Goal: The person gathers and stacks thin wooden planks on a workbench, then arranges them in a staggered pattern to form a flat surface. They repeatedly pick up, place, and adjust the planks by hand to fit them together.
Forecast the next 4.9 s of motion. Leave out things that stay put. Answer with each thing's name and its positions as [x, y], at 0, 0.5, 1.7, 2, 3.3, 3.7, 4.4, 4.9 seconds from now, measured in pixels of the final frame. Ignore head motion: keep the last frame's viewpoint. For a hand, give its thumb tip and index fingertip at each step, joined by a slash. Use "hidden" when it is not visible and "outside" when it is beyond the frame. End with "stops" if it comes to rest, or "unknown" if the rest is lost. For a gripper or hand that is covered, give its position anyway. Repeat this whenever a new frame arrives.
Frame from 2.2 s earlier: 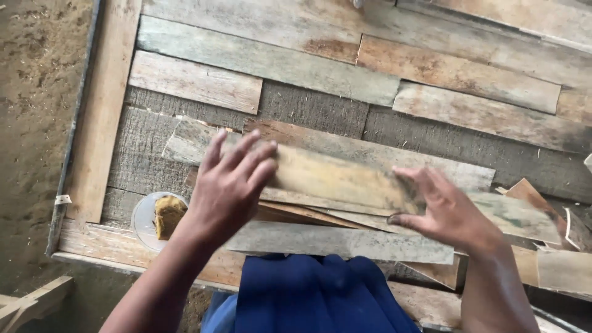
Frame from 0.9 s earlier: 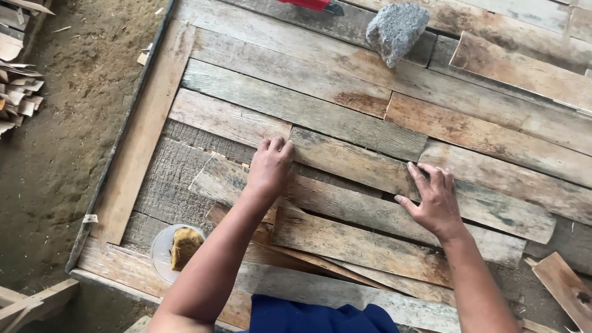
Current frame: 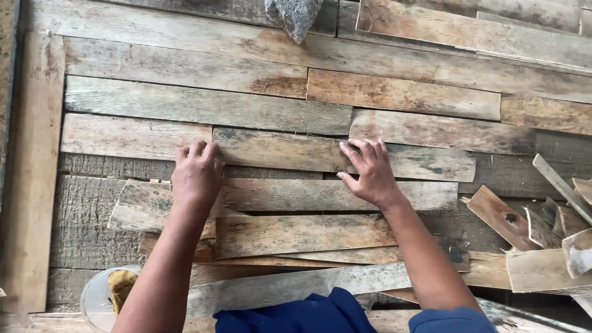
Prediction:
long gray plank with reddish end: [314, 194] [316, 202] [262, 186] [216, 185] [187, 195] [187, 195] [187, 195] [208, 180]
clear plastic tub with yellow sponge: [113, 298] [113, 298] [113, 298] [113, 298] [125, 299] [58, 271] [7, 223] [7, 223]
left hand: [220, 166]/[214, 151] [234, 190]/[232, 178] [237, 217]/[227, 200] [237, 216]/[225, 211] [98, 264]/[104, 248] [44, 280]/[47, 268] [107, 204]/[101, 190] [153, 191]/[136, 168]
right hand: [340, 176]/[340, 146] [348, 207]/[343, 181] [290, 198]/[290, 156] [240, 193]/[227, 156] [163, 297]/[150, 300] [91, 278]/[62, 272] [239, 197]/[227, 176] [257, 195]/[251, 178]

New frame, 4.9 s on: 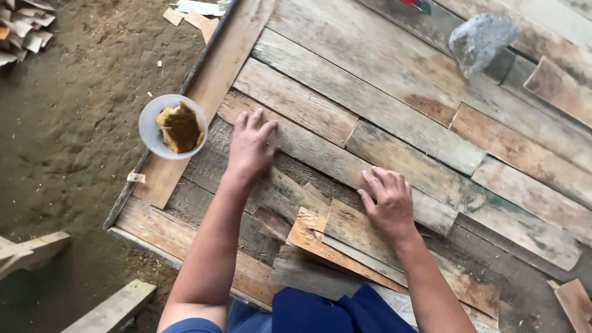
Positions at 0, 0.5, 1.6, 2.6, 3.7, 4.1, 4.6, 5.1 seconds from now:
pale plank with splintered end: hidden hidden hidden hidden [345, 241] [349, 235] [368, 204] [325, 205]
tan plank with dark knot: [370, 236] [370, 236] [370, 236] [377, 252] [360, 287] stops
bundle of thin wooden planks: [338, 259] [338, 259] [338, 259] [349, 268] [339, 299] [334, 295] [338, 300] [327, 305]
long rough orange-brown plank: [342, 260] [342, 260] [342, 260] [342, 260] [320, 300] [313, 292] [328, 280] [324, 306]
left hand: [278, 151]/[277, 126] [278, 151]/[276, 124] [293, 154]/[273, 125] [359, 315]/[352, 312] [358, 321]/[352, 305] [352, 319]/[350, 302] outside [297, 254]/[295, 241]
right hand: [360, 193]/[364, 177] [360, 192]/[364, 176] [433, 226]/[448, 223] [392, 280]/[400, 241] [378, 312]/[372, 277] [370, 269]/[385, 251] [408, 237]/[404, 229] [334, 232]/[344, 200]

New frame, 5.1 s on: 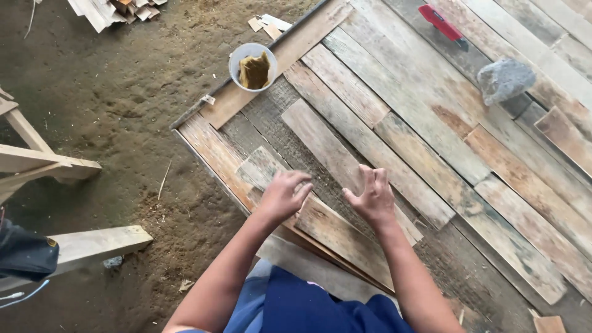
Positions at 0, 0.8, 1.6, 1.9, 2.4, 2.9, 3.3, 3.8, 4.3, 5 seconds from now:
pale plank with splintered end: [344, 165] [325, 140] [325, 137] [325, 137] [327, 138] [329, 142] [327, 134] stops
tan plank with dark knot: [347, 240] [347, 240] [347, 240] [347, 240] [347, 240] [347, 240] [353, 249] [372, 244] [437, 248] [329, 154]
left hand: [312, 189]/[312, 181] [311, 144]/[304, 121] [313, 148]/[305, 120] [315, 149]/[305, 118] [315, 149]/[304, 117] [315, 148]/[304, 116] [319, 169]/[318, 144] [331, 194]/[332, 175] [368, 223]/[365, 200] [342, 227]/[333, 221]
right hand: [344, 194]/[360, 168] [327, 168]/[339, 141] [329, 167]/[338, 144] [352, 185]/[360, 170] [361, 198]/[366, 186] [367, 200]/[370, 189] [369, 281]/[373, 242] [391, 277]/[402, 243] [473, 274]/[474, 259] [321, 180]/[338, 152]

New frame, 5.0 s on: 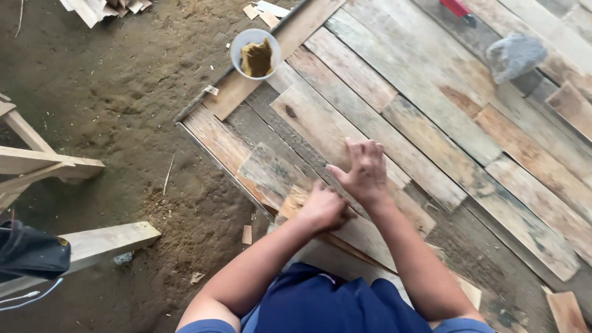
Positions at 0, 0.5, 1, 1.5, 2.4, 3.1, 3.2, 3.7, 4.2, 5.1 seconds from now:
tan plank with dark knot: [338, 143] [306, 139] [309, 142] [309, 141] [309, 145] [316, 142] stops
bundle of thin wooden planks: [328, 242] [328, 242] [328, 242] [328, 242] [328, 242] [331, 247] [333, 248] [339, 242] [342, 238] [341, 230]
smooth light gray plank: [370, 242] [370, 242] [370, 242] [370, 242] [370, 242] [357, 242] [360, 247] [375, 248] [384, 257] [391, 255]
long rough orange-brown plank: [338, 243] [338, 243] [338, 243] [338, 243] [338, 243] [296, 221] [295, 227] [309, 222] [315, 222] [307, 198]
left hand: [354, 217]/[345, 210] [294, 170]/[301, 166] [259, 118]/[254, 99] [260, 119]/[255, 98] [257, 118]/[253, 97] [332, 282]/[329, 294] [333, 285]/[328, 297] [351, 280]/[345, 266] [367, 292]/[362, 260] [346, 248]/[354, 239]
right hand: [331, 170]/[348, 141] [298, 155]/[311, 129] [298, 153]/[309, 129] [298, 153]/[310, 130] [313, 164]/[319, 143] [363, 263]/[369, 228] [363, 266]/[369, 232] [378, 273]/[375, 230] [389, 284]/[384, 241] [444, 299]/[445, 283]

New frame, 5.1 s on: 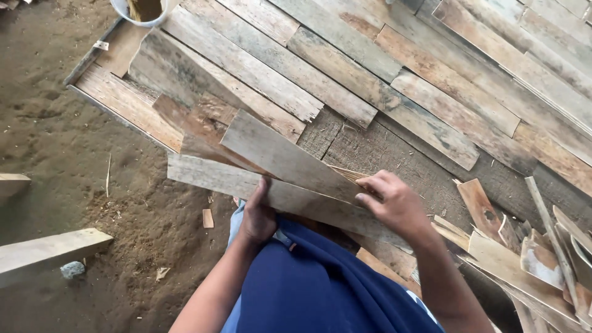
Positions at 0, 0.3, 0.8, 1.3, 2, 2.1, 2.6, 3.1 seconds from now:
bundle of thin wooden planks: [278, 176] [268, 184] [249, 195] [235, 191] [227, 178] [221, 182] [216, 200] [191, 202]
smooth light gray plank: [310, 174] [300, 179] [304, 137] [304, 151] [206, 161] [201, 170] [188, 187] [170, 201]
long rough orange-brown plank: [217, 134] [210, 145] [268, 178] [252, 177] [271, 109] [327, 103] [272, 99] [261, 132]
left hand: [264, 174]/[277, 171] [254, 185]/[267, 181] [230, 192]/[243, 188] [215, 190]/[233, 183] [204, 184]/[222, 176] [196, 189]/[214, 182] [182, 206]/[201, 197] [184, 218]/[200, 195]
right hand: [358, 199]/[358, 185] [334, 200]/[334, 182] [321, 168]/[320, 153] [305, 153]/[290, 137] [307, 169]/[315, 162] [342, 145]/[353, 140] [279, 113]/[250, 93] [241, 147]/[231, 127]

